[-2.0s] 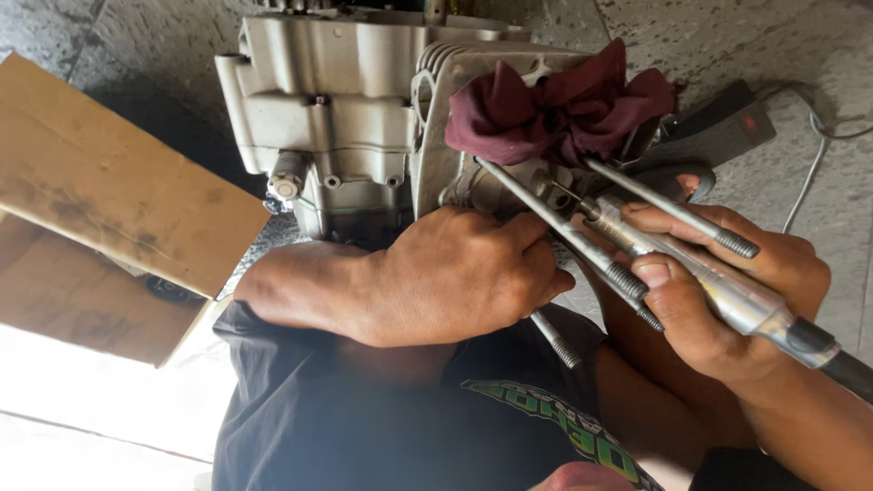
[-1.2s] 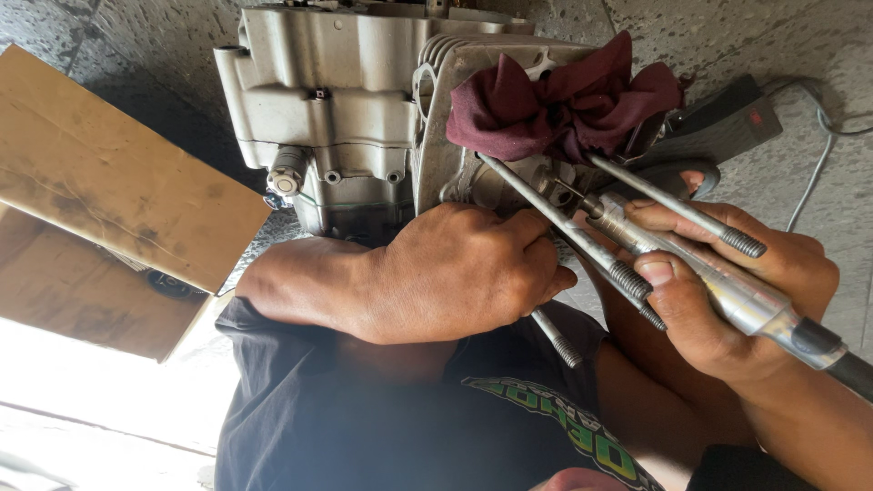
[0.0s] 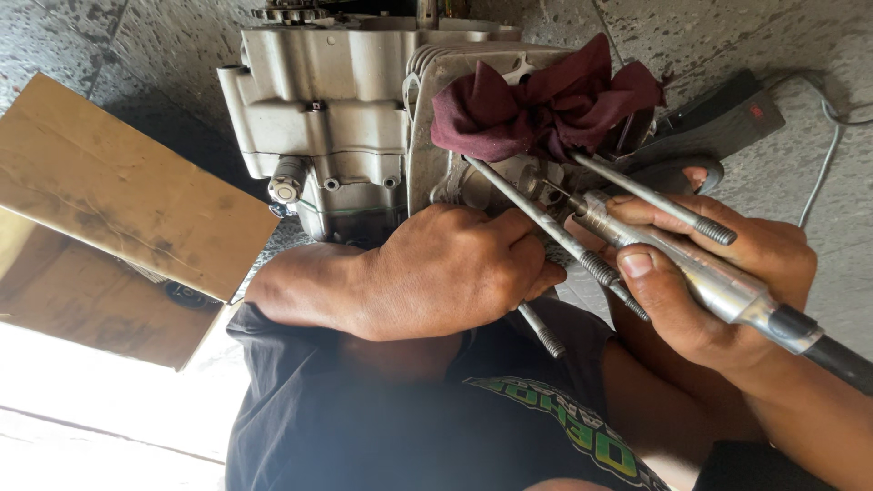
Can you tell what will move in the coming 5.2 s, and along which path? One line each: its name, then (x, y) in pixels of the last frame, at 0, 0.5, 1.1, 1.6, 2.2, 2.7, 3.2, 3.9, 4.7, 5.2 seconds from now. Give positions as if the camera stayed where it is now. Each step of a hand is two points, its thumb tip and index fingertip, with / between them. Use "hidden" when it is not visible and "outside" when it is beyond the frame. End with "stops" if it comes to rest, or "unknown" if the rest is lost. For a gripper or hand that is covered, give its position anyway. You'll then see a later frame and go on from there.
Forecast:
silver rotary grinder handpiece: (693, 273) (703, 271) (704, 264) (712, 258) (716, 254) (721, 254) (722, 254) (732, 243) (733, 238) (747, 241)
motorcycle engine with long studs: (417, 139) (418, 136) (418, 130) (422, 123) (423, 117) (425, 116) (428, 117) (433, 108) (432, 103) (442, 103)
left hand: (550, 289)/(516, 255) (553, 288)/(522, 253) (552, 284)/(517, 249) (558, 280)/(518, 246) (559, 276)/(521, 238) (561, 276)/(521, 239) (564, 277)/(523, 240) (568, 268)/(531, 230) (569, 261)/(536, 225) (581, 261)/(542, 228)
right hand: (621, 256)/(616, 262) (630, 257)/(623, 262) (629, 258)/(624, 254) (628, 248)/(636, 216) (634, 236)/(639, 199) (639, 229)/(645, 191) (643, 230)/(647, 192) (639, 229)/(647, 198) (650, 213)/(653, 178) (670, 223)/(669, 183)

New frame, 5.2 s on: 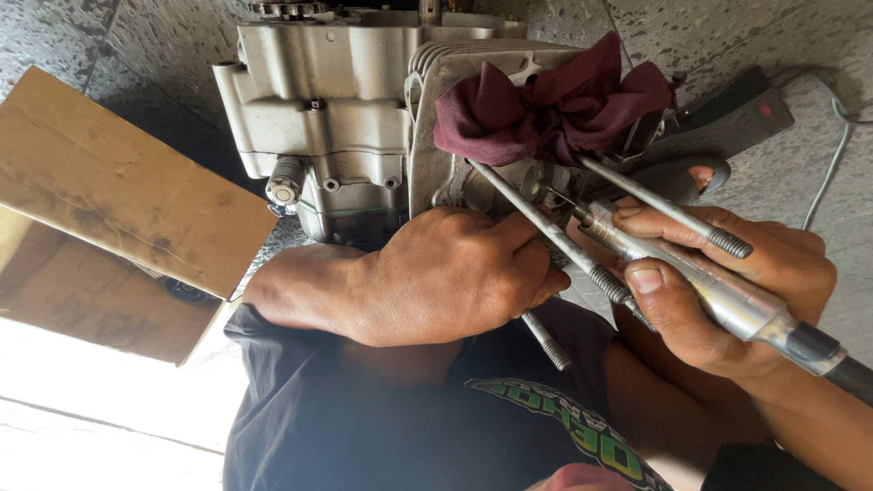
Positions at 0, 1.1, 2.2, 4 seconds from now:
silver rotary grinder handpiece: (709, 286) (726, 300) (870, 439) (757, 258)
motorcycle engine with long studs: (419, 138) (419, 141) (512, 316) (430, 128)
left hand: (553, 294)/(517, 260) (557, 296)/(515, 266) (608, 333)/(577, 324) outside
right hand: (636, 266)/(640, 222) (646, 270)/(641, 223) (848, 422)/(826, 394) (782, 281)/(755, 240)

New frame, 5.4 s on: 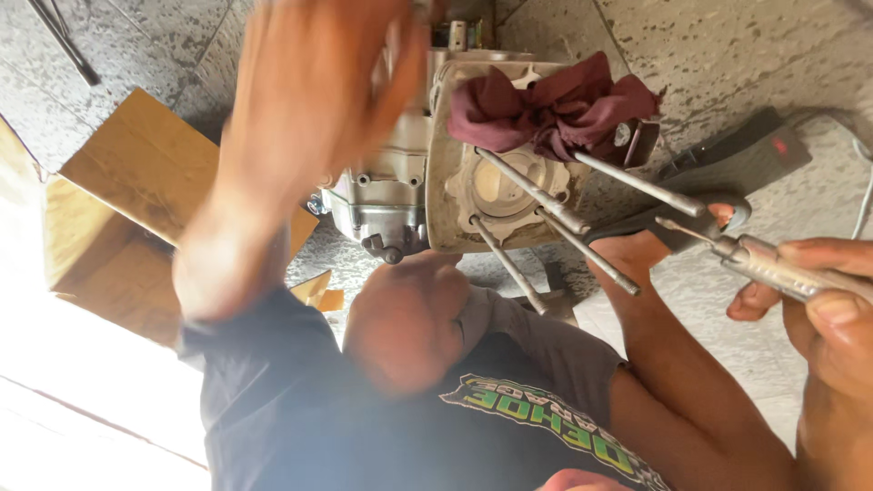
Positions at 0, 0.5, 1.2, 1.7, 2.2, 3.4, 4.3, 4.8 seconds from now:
silver rotary grinder handpiece: (791, 273) (714, 287) (722, 271) (714, 271) (699, 257) (686, 257) (680, 250) (681, 258)
motorcycle engine with long studs: (443, 150) (443, 148) (453, 138) (455, 139) (448, 135) stops
left hand: (412, 122)/(398, 119) (530, 301)/(538, 254) (555, 272)/(554, 244) (561, 274)/(554, 245) (562, 273)/(550, 242) stops
right hand: (827, 302)/(796, 269) (668, 270)/(659, 231) (668, 256)/(668, 216) (652, 255)/(659, 216) (637, 246)/(647, 198) (622, 243)/(629, 201) (617, 244)/(615, 203) (619, 246)/(624, 204)

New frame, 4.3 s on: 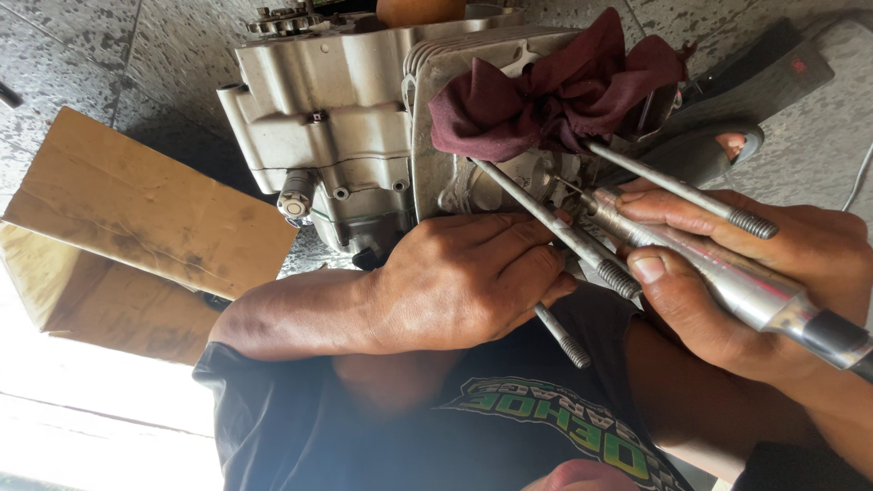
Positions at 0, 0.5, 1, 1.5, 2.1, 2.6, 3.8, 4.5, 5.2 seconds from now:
silver rotary grinder handpiece: (712, 269) (711, 273) (708, 272) (715, 268) (721, 263) (730, 258) (729, 263) stops
right hand: (636, 263)/(628, 213) (637, 263)/(637, 208) (634, 259)/(632, 206) (638, 256)/(643, 199) (646, 251)/(649, 195) (652, 246)/(657, 189) (643, 263)/(629, 235) (650, 261)/(647, 225) (651, 253)/(660, 207)

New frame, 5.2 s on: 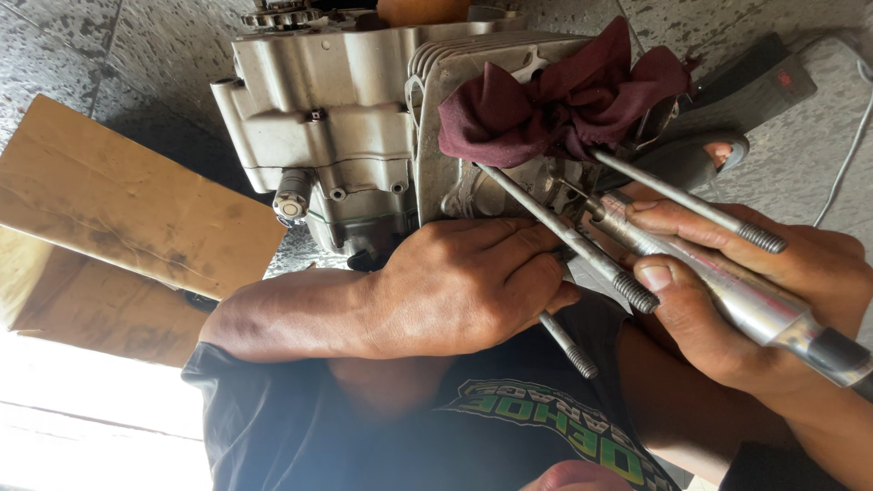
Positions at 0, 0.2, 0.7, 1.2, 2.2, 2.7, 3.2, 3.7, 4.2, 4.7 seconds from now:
right hand: (643, 268)/(652, 222) (639, 268)/(649, 222) (641, 262)/(648, 215) (641, 263)/(649, 216) (642, 272)/(621, 262) (639, 277)/(613, 274) (638, 278)/(622, 253) (636, 269)/(635, 224) (633, 278)/(612, 266) (633, 274)/(618, 247)

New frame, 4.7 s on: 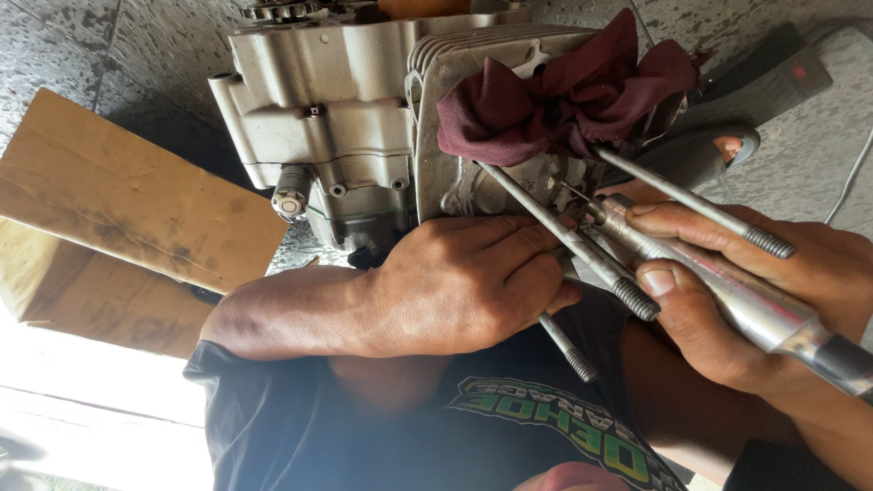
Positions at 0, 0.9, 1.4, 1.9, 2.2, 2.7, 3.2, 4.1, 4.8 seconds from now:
silver rotary grinder handpiece: (718, 285) (721, 285) (709, 289) (704, 288) (706, 288) (711, 286) (721, 286) (731, 283) (743, 284)
right hand: (642, 279)/(627, 251) (657, 266)/(652, 217) (635, 283)/(605, 271) (639, 277)/(628, 243) (634, 276)/(627, 241) (631, 267)/(639, 215) (646, 256)/(647, 208) (653, 258)/(655, 207) (655, 260)/(660, 204)

